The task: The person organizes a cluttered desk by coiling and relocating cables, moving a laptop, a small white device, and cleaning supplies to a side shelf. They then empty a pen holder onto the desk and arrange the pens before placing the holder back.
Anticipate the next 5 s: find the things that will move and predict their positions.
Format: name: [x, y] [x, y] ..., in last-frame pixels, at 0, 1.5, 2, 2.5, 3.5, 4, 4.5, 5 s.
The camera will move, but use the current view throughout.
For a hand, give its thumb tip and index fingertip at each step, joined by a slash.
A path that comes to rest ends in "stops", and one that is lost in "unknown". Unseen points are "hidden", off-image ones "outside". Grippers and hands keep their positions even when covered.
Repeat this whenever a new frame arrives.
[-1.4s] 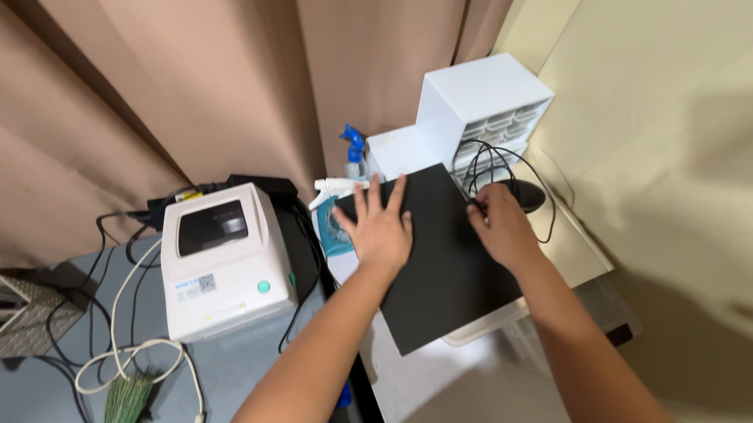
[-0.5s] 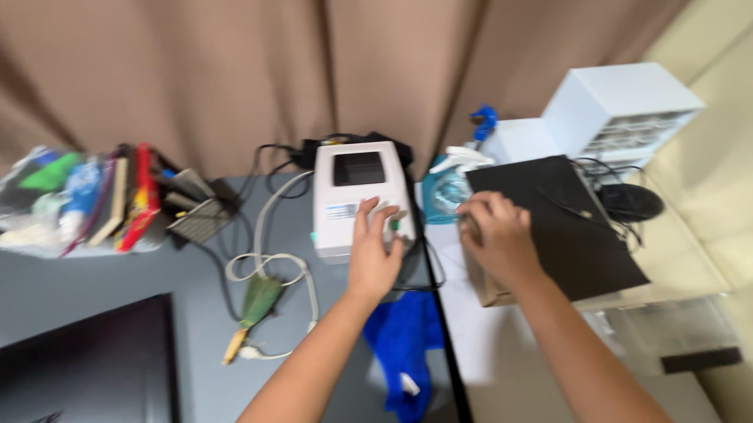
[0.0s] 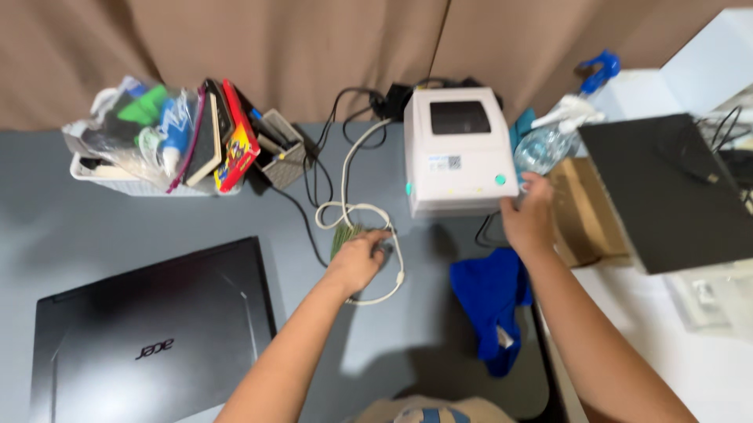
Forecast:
black Acer laptop: [153, 347] [153, 347] [190, 330] [188, 336] [378, 384] outside [589, 413] [619, 410]
blue cloth: [491, 300] [206, 218] [224, 221] stops
small green hand broom: [346, 243] [282, 212] [277, 203] stops
left hand: [380, 253]/[388, 233] [192, 260]/[171, 227] [94, 308]/[42, 309] [32, 292]/[52, 315] [250, 286]/[254, 304] [457, 316]/[434, 312] [564, 294]/[541, 282] [626, 284]/[602, 277]
right hand: [505, 198]/[525, 177] [278, 258]/[268, 241] [282, 269]/[286, 255] [274, 275]/[288, 278] [511, 310]/[504, 312] [689, 393]/[659, 395] outside outside

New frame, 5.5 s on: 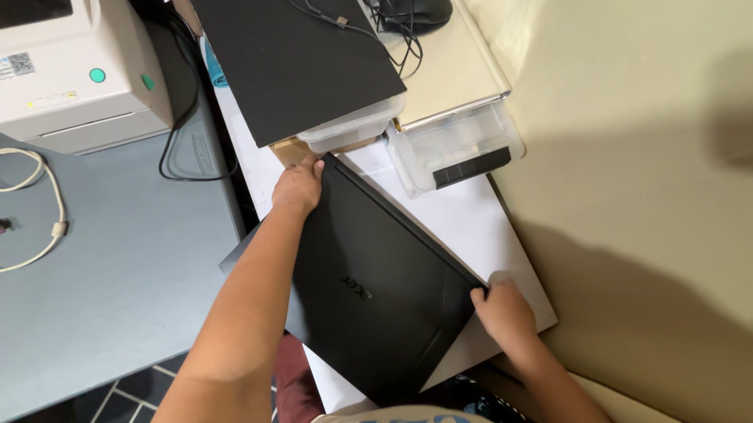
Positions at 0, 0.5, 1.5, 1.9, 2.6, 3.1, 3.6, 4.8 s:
black Acer laptop: [367, 282] [374, 284] [372, 285] [364, 271] [361, 258] [359, 259] [359, 255] [352, 223]
left hand: [320, 162]/[315, 159] [342, 167]/[334, 159] [304, 271]/[260, 275] [298, 227]/[253, 224] [294, 213]/[251, 209] [303, 224]/[256, 212] [301, 227]/[259, 211] outside
right hand: [476, 290]/[489, 296] [437, 250]/[456, 261] [440, 254]/[454, 269] [438, 258]/[446, 273] [428, 242]/[441, 264] [425, 243]/[441, 265] [423, 241]/[436, 245] [24, 294]/[1, 284]

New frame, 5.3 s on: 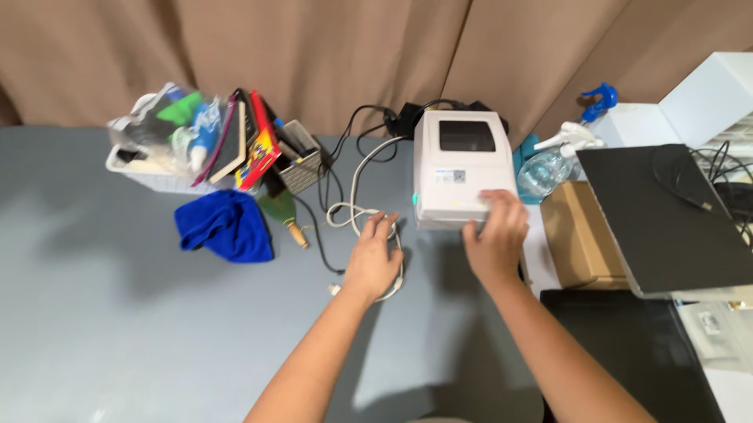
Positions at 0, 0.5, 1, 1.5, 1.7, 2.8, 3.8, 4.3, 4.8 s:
white label printer: [462, 165] [458, 160] [446, 199] [422, 271] [417, 274] [421, 277] [407, 275] [414, 291] [421, 299]
white USB cable: [355, 214] [355, 214] [355, 214] [355, 214] [355, 214] [355, 214] [355, 214] [346, 201] [353, 216]
left hand: [396, 254]/[394, 216] [434, 193]/[408, 176] [421, 220]/[391, 213] [382, 256]/[368, 242] [376, 247]/[365, 241] [407, 242]/[397, 194] [381, 268]/[391, 198] [389, 293]/[403, 207] [405, 326]/[426, 224]
right hand: [472, 224]/[482, 196] [496, 179]/[505, 177] [492, 223]/[499, 228] [485, 287]/[468, 306] [475, 289]/[463, 306] [508, 249]/[488, 234] [472, 235]/[470, 221] [420, 227]/[434, 224] [434, 241]/[447, 231]

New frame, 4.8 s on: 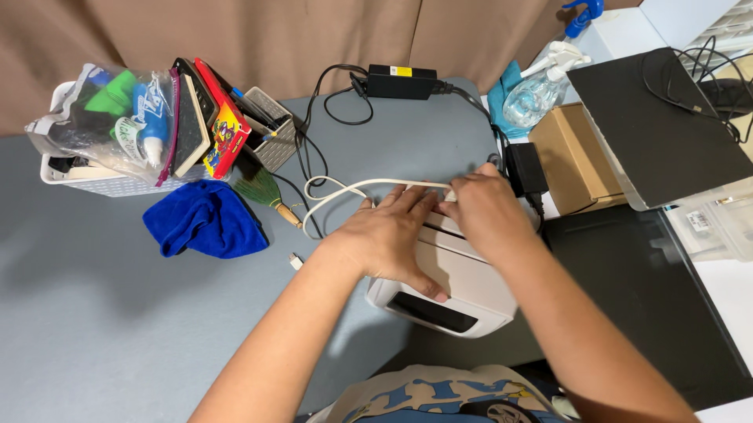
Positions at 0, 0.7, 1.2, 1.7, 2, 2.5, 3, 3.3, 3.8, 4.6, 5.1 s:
white label printer: [445, 276] [450, 275] [444, 281] [450, 282] [450, 282] [450, 284] [451, 285] stops
white USB cable: [341, 192] [343, 198] [344, 204] [348, 209] [350, 208] [348, 198] [349, 197] [356, 211] [364, 220] [358, 223] [355, 236]
left hand: [433, 308]/[433, 193] [436, 311]/[437, 197] [437, 222]/[441, 204] [442, 217]/[448, 205] [440, 211]/[444, 202] [454, 213]/[454, 211] [452, 212]/[456, 207] [439, 211]/[443, 196] [436, 215]/[447, 206] [432, 209]/[448, 207] [436, 210]/[427, 207]
right hand: [441, 208]/[454, 195] [442, 206]/[455, 198] [452, 211]/[456, 202] [450, 205]/[457, 201] [448, 204]/[453, 198] [467, 217]/[456, 185] [458, 219]/[457, 181] [447, 215]/[448, 201] [447, 206]/[447, 214] [448, 203]/[446, 207] [425, 201]/[426, 204]

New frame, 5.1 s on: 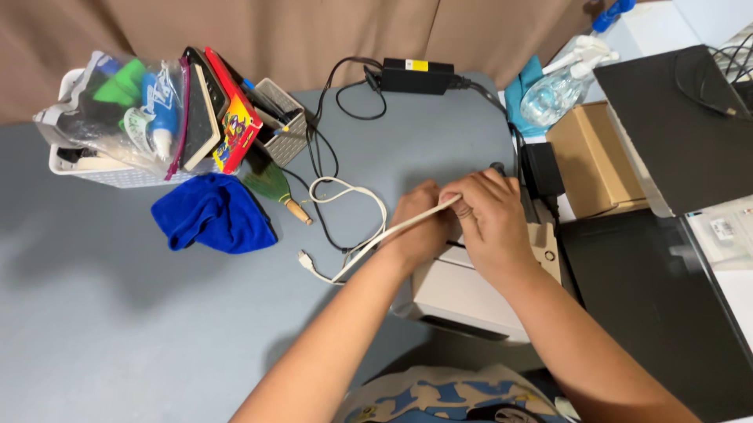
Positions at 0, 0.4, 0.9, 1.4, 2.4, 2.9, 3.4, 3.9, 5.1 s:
white USB cable: [371, 229] [340, 176] [301, 208] [326, 103] [434, 209] [635, 146] [741, 109] [704, 106] outside
left hand: [453, 205]/[444, 201] [351, 217]/[332, 201] [333, 278]/[311, 254] [314, 118]/[325, 130] [410, 148]/[365, 137] [640, 32]/[626, 73] outside/[723, 84] [741, 95]/[721, 70] [464, 210]/[468, 194]
right hand: [447, 195]/[447, 199] [529, 131]/[512, 125] [490, 144]/[481, 140] [411, 167]/[405, 125] [495, 170]/[472, 197] [630, 146]/[645, 145] outside [751, 100]/outside [485, 228]/[489, 209]

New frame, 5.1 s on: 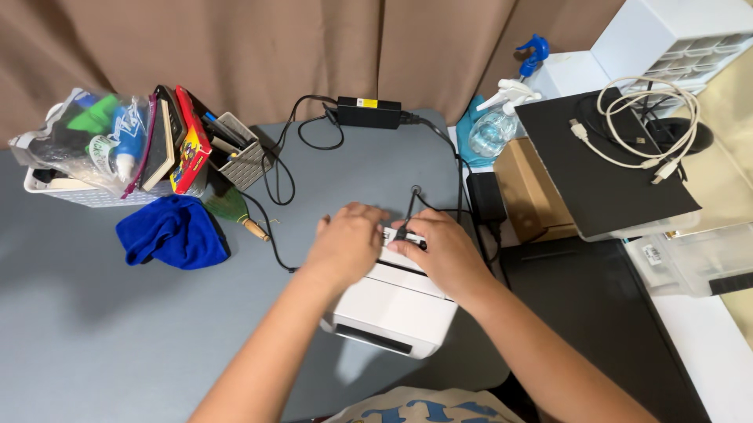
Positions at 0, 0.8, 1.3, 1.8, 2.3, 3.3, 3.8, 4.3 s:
plain black power adapter with cord: [486, 197] [484, 190] [482, 195] [483, 201] [483, 195] [418, 93] [227, 63] [261, 174]
left hand: [375, 231]/[383, 218] [384, 232]/[388, 213] [400, 187]/[406, 179] [421, 198]/[394, 148] [427, 199]/[410, 160] [439, 110]/[439, 81] [155, 32]/[192, 15] [240, 153]/[269, 152]
right hand: [389, 248]/[397, 231] [389, 217]/[401, 215] [424, 219]/[420, 216] [482, 213]/[503, 193] [473, 199]/[503, 196] [394, 144]/[446, 65] [437, 180]/[443, 187] [421, 56]/[456, 86]

